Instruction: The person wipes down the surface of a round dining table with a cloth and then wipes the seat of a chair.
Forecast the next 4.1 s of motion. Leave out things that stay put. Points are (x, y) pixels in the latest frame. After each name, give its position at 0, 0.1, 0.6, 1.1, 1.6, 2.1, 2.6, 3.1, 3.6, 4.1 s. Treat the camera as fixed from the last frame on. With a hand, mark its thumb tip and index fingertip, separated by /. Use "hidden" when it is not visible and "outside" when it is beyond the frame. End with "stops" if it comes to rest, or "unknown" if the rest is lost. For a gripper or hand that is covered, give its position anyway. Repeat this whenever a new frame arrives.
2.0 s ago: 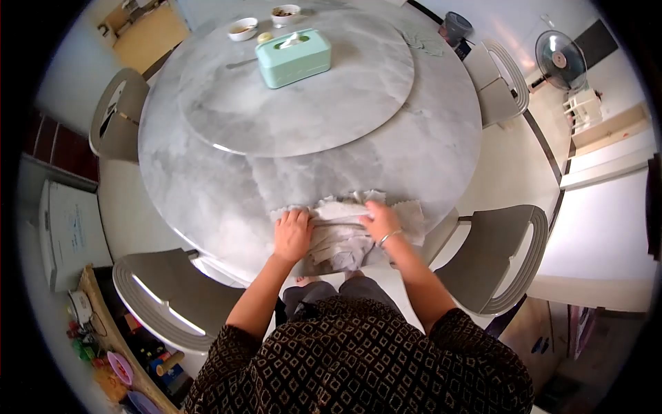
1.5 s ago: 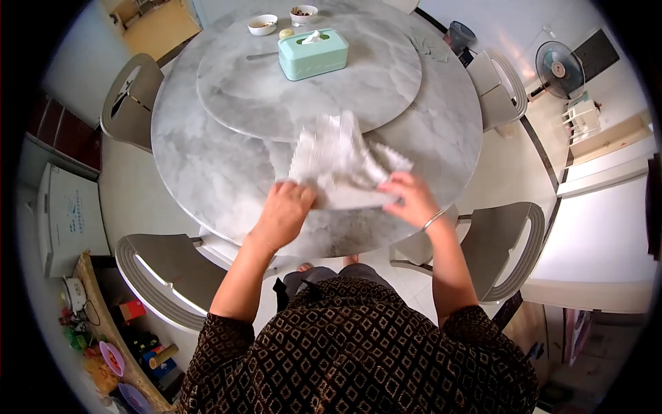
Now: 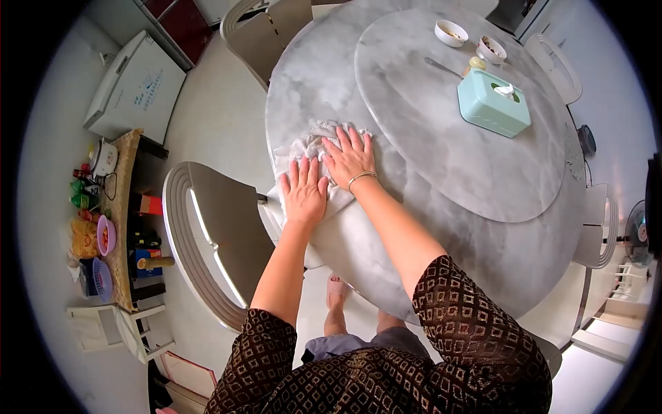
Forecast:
white cloth: (323, 171) (323, 174) (427, 278) (503, 269) (528, 251) (478, 307) (514, 290) (556, 252) (552, 228) (488, 253)
left hand: (326, 178)/(315, 159) (326, 181)/(314, 162) (418, 301)/(424, 272) (499, 284)/(508, 263) (527, 260)/(533, 243) (459, 330)/(478, 310) (505, 304)/(519, 285) (554, 259)/(560, 248) (549, 244)/(551, 225) (478, 275)/(485, 249)

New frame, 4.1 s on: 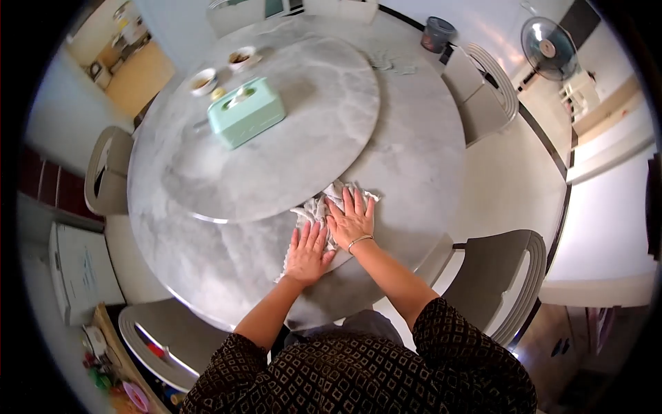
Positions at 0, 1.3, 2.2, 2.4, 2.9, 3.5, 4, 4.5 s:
white cloth: (328, 228) (187, 255) (317, 257) (325, 229) (346, 196) (323, 264) (260, 279) (228, 252)
left hand: (332, 253)/(321, 227) (195, 268)/(183, 260) (320, 284)/(314, 258) (327, 251)/(320, 226) (342, 195)/(334, 178) (324, 301)/(322, 272) (265, 316)/(256, 291) (242, 278)/(228, 257)
right hand: (328, 218)/(329, 201) (189, 250)/(185, 231) (321, 266)/(323, 249) (329, 232)/(334, 218) (345, 177)/(346, 166) (333, 276)/(336, 257) (267, 293)/(267, 276) (237, 257)/(230, 239)

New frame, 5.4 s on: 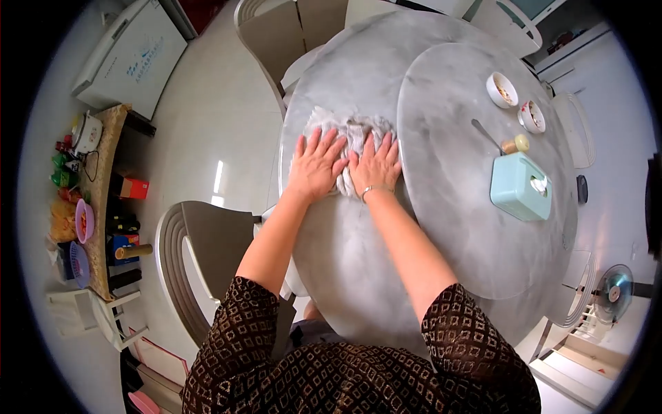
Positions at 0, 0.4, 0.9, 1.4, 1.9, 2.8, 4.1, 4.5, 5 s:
white cloth: (349, 148) (331, 111) (316, 189) (371, 320) (397, 332) (411, 267) (515, 327) (475, 348) (396, 334)
left hand: (345, 163)/(344, 140) (327, 115)/(318, 98) (310, 202)/(295, 183) (362, 331)/(350, 314) (387, 349)/(389, 330) (402, 279)/(409, 255) (505, 336)/(514, 326) (454, 362)/(469, 350) (370, 356)/(383, 337)
right hand: (352, 154)/(374, 134) (337, 104)/(347, 87) (318, 189)/(323, 164) (373, 326)/(378, 310) (394, 347)/(402, 333) (416, 280)/(424, 265) (513, 333)/(520, 328) (467, 355)/(479, 349) (386, 348)/(400, 331)

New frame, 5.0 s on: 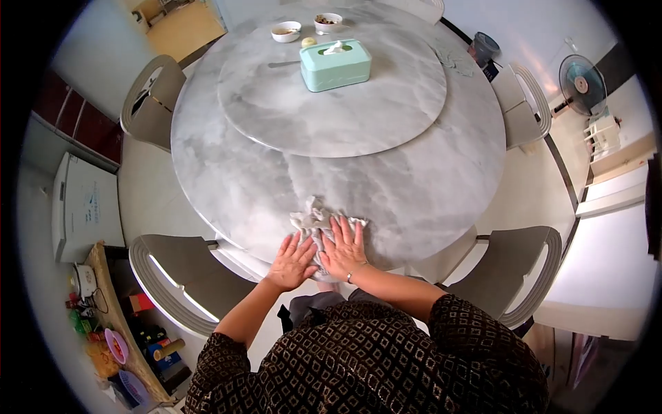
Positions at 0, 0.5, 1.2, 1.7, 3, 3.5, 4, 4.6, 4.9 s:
white cloth: (322, 236) (314, 196) (459, 140) (454, 131) (274, 209) (379, 220) (453, 183) (472, 156) (451, 164)
left hand: (316, 271)/(314, 246) (314, 220)/(306, 197) (454, 150)/(451, 134) (452, 144)/(448, 126) (284, 231)/(267, 213) (377, 252)/(372, 226) (448, 198)/(449, 178) (468, 165)/(468, 150) (446, 176)/(446, 159)
right hand: (321, 253)/(323, 231) (318, 197)/(320, 185) (466, 138)/(471, 130) (452, 123)/(453, 113) (276, 205)/(274, 184) (380, 230)/(385, 223) (458, 184)/(468, 173) (477, 150)/(485, 144) (457, 161)/(465, 153)

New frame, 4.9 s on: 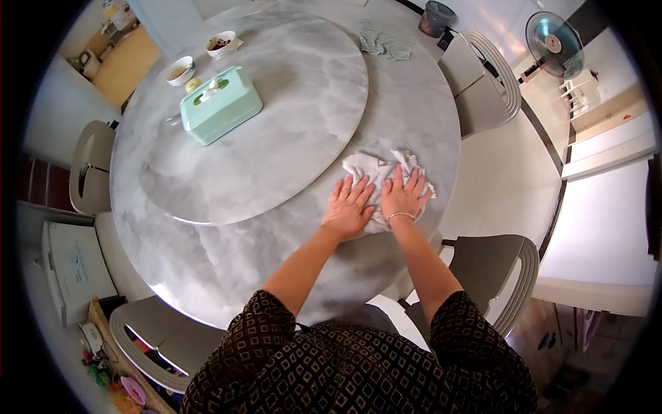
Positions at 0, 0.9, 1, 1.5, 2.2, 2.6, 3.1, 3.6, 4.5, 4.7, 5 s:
white cloth: (380, 189) (244, 289) (240, 298) (242, 287) (295, 246) (305, 226) (249, 250) (238, 268) (292, 237) (292, 234) (287, 237)
left hand: (371, 209)/(371, 186) (247, 315)/(236, 294) (247, 321)/(234, 302) (250, 311)/(236, 290) (300, 269)/(285, 244) unknown
right hand: (388, 183)/(400, 168) (248, 291)/(250, 269) unknown

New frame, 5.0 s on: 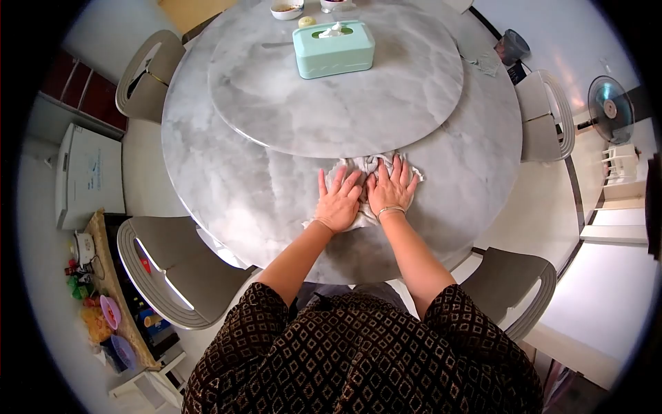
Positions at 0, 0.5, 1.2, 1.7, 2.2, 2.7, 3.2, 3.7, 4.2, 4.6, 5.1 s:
white cloth: (365, 189) (357, 200) (356, 199) (366, 185) (347, 193) (257, 182) (229, 183) (337, 199) (460, 139) (482, 115) (503, 114)
left hand: (355, 199)/(358, 189) (342, 223)/(347, 213) (343, 222)/(347, 213) (361, 191)/(362, 182) (339, 217)/(341, 203) (252, 199)/(249, 189) (231, 205)/(225, 191) (341, 220)/(339, 199) (463, 161)/(460, 139) (490, 133)/(485, 115) (507, 119)/(504, 108)
right hand: (372, 177)/(382, 161) (366, 196)/(378, 182) (364, 198)/(375, 181) (369, 173)/(375, 159) (353, 187)/(362, 170) (253, 177)/(265, 156) (227, 178)/(230, 161) (342, 194)/(346, 183) (462, 126)/(463, 115) (487, 105)/(487, 97) (512, 107)/(514, 105)

